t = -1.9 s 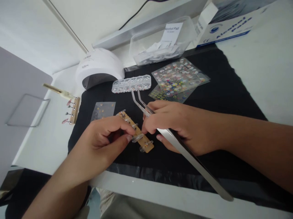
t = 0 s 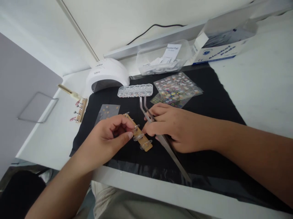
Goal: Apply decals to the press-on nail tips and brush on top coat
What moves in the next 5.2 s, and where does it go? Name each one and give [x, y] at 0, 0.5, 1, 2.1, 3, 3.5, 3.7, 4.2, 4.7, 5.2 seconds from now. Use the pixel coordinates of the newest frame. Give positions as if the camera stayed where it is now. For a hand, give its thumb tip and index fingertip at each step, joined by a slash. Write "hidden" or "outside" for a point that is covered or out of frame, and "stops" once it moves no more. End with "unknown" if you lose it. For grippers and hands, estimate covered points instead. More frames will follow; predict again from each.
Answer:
left hand: [133, 132]/[136, 131] [129, 131]/[131, 134] [131, 132]/[134, 138] [133, 137]/[139, 143] [133, 137]/[140, 142] [134, 136]/[140, 141] [133, 136]/[141, 141] [129, 135]/[134, 139] [136, 137]/[141, 140] [130, 136]/[135, 141]
right hand: [158, 134]/[151, 139] [154, 137]/[150, 140] [154, 137]/[151, 141] [158, 136]/[152, 143] [157, 136]/[156, 144] [157, 137]/[157, 144] [158, 137]/[158, 145] [159, 137]/[154, 143] stops

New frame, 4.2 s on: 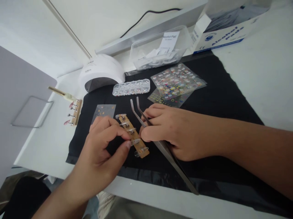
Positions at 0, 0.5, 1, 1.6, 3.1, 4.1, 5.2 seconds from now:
long metal tweezers: [163, 148] [163, 148] [164, 148] [171, 139] [223, 91] outside hidden
left hand: [124, 137]/[129, 143] [133, 139]/[138, 142] [125, 138]/[131, 145] [132, 138]/[136, 143] [126, 135]/[141, 117] [117, 114]/[123, 109] [121, 118]/[132, 116]
right hand: [158, 138]/[153, 145] [158, 138]/[152, 146] [158, 138]/[153, 146] [149, 131]/[155, 134] [183, 84]/[165, 82] [235, 21]/[205, 45] unknown

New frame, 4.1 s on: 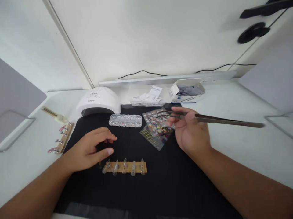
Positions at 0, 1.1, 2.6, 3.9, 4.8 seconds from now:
long metal tweezers: [208, 119] [222, 127] [216, 107] [220, 107] [210, 104]
left hand: [111, 147]/[117, 142] [118, 156]/[128, 155] [164, 133]/[159, 111] [154, 146]/[163, 123] [153, 139]/[158, 114]
right hand: [188, 110]/[175, 110] [236, 107]/[217, 126] [203, 97]/[194, 93] [216, 94]/[200, 103] [200, 99]/[184, 110]

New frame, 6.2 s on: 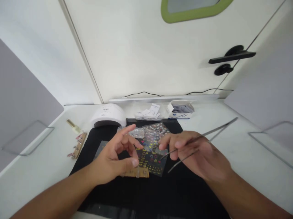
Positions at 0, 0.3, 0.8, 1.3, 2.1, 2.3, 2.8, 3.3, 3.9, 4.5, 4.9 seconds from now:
long metal tweezers: [201, 142] [186, 180] [149, 162] [147, 170] [142, 172] [138, 171] [140, 171] [143, 170] [147, 163] [151, 158] [150, 160]
clear decal sheet with yellow and neon designs: [151, 158] [123, 182] [115, 161] [115, 165] [121, 165] [121, 166] [122, 167] [124, 168] [125, 169] [123, 174] [125, 172]
left hand: [138, 159]/[135, 125] [122, 170]/[118, 149] [114, 165]/[112, 150] [114, 162]/[111, 153] [119, 169]/[122, 162] [119, 170]/[122, 166] [120, 170]/[122, 170] [119, 172]/[121, 172] [121, 170]/[122, 169] [122, 167]/[120, 162] [123, 171]/[122, 166]
right hand: [206, 143]/[178, 146] [203, 200]/[151, 189] [162, 169]/[137, 161] [157, 174]/[136, 163] [161, 184]/[135, 165] [152, 181]/[133, 166] [152, 183]/[132, 167] [160, 177]/[134, 169] [155, 164]/[139, 160] [153, 155]/[140, 154] [152, 158]/[138, 157]

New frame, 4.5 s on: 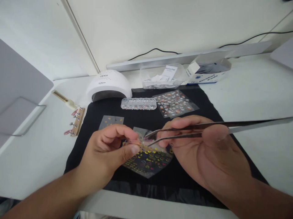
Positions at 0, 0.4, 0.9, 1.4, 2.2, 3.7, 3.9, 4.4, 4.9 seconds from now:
long metal tweezers: [213, 130] [211, 133] [200, 137] [210, 140] [213, 174] [207, 139] [207, 138] [230, 136] [251, 106]
clear decal sheet with yellow and neon designs: [149, 156] [151, 153] [150, 153] [147, 150] [144, 153] [140, 159] [139, 153] [136, 148] [109, 127]
left hand: [142, 145]/[137, 139] [143, 149]/[141, 144] [143, 149]/[143, 145] [140, 143]/[135, 140] [134, 138]/[133, 141] [128, 133]/[128, 139] [129, 135]/[125, 133] [130, 131]/[118, 128] [107, 113]/[101, 104]
right hand: [220, 124]/[180, 124] [217, 129]/[175, 129] [216, 136]/[173, 139] unknown

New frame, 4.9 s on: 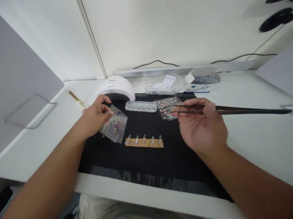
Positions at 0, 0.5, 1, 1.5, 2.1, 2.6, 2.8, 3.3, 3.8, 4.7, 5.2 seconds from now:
long metal tweezers: [222, 110] [228, 132] [198, 145] [187, 138] [178, 133] [184, 141] [180, 143] [168, 148] [166, 149] [163, 150] [163, 150]
clear decal sheet with yellow and neon designs: [114, 125] [117, 119] stops
left hand: [114, 112]/[110, 104] [130, 124]/[129, 125] [134, 129]/[131, 130] [129, 127]/[132, 127] [127, 127]/[129, 130] [130, 132]/[131, 135] [132, 134]/[133, 137] [131, 135]/[132, 134] [132, 134]/[132, 136] [137, 139]/[136, 142] [136, 139]/[136, 142]
right hand: [210, 100]/[192, 103] [186, 107]/[179, 106] [165, 121]/[165, 121] [163, 123]/[163, 121] [161, 126]/[159, 121] [160, 128]/[163, 126] [155, 132]/[163, 128] [145, 144]/[156, 134] [146, 151]/[147, 134] [152, 147]/[156, 144] [155, 141]/[151, 142]

